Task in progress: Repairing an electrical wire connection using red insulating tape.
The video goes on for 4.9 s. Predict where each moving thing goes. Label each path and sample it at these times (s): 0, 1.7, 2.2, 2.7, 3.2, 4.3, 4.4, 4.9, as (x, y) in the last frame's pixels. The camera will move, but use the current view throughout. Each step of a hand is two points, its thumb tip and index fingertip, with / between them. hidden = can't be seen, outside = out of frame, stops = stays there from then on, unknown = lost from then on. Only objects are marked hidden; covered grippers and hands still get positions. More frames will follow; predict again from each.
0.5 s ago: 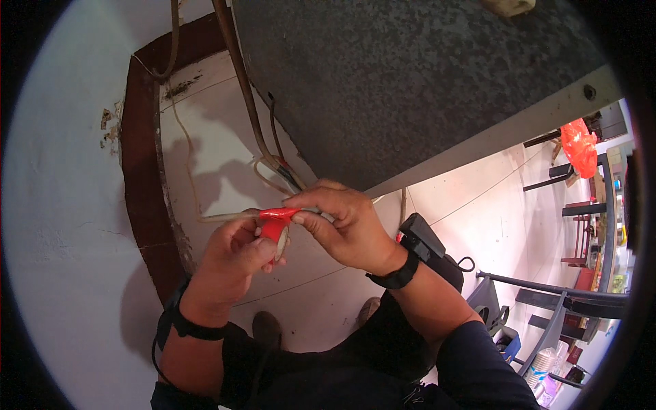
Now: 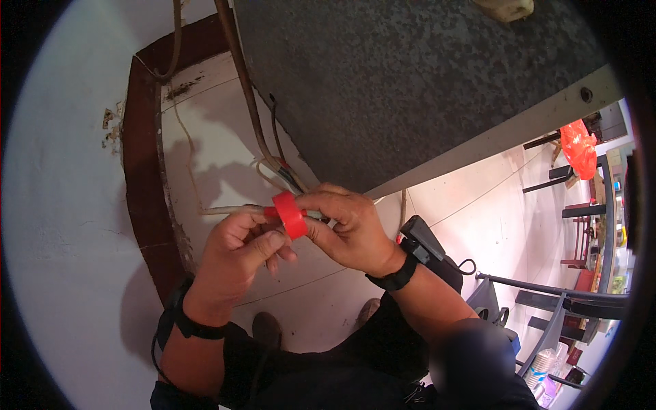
red insulating tape roll: (289, 215) (278, 207) (282, 226) (281, 231) (280, 232) (278, 233) (277, 234) (284, 247)
white cable with taped splice: (269, 212) (268, 213) (272, 216) (275, 215) (277, 201) (286, 216) (286, 215) (291, 217)
left hand: (276, 233)/(282, 218) (271, 227)/(273, 216) (281, 239)/(277, 233) (285, 239)/(279, 215) (282, 241)/(288, 223) (284, 232)/(288, 220) (283, 230)/(287, 220) (288, 231)/(294, 230)
right hand: (298, 227)/(292, 206) (292, 223)/(294, 213) (292, 228)/(288, 213) (291, 227)/(288, 215) (290, 213)/(291, 206) (292, 231)/(292, 218) (293, 230)/(293, 217) (293, 229)/(301, 220)

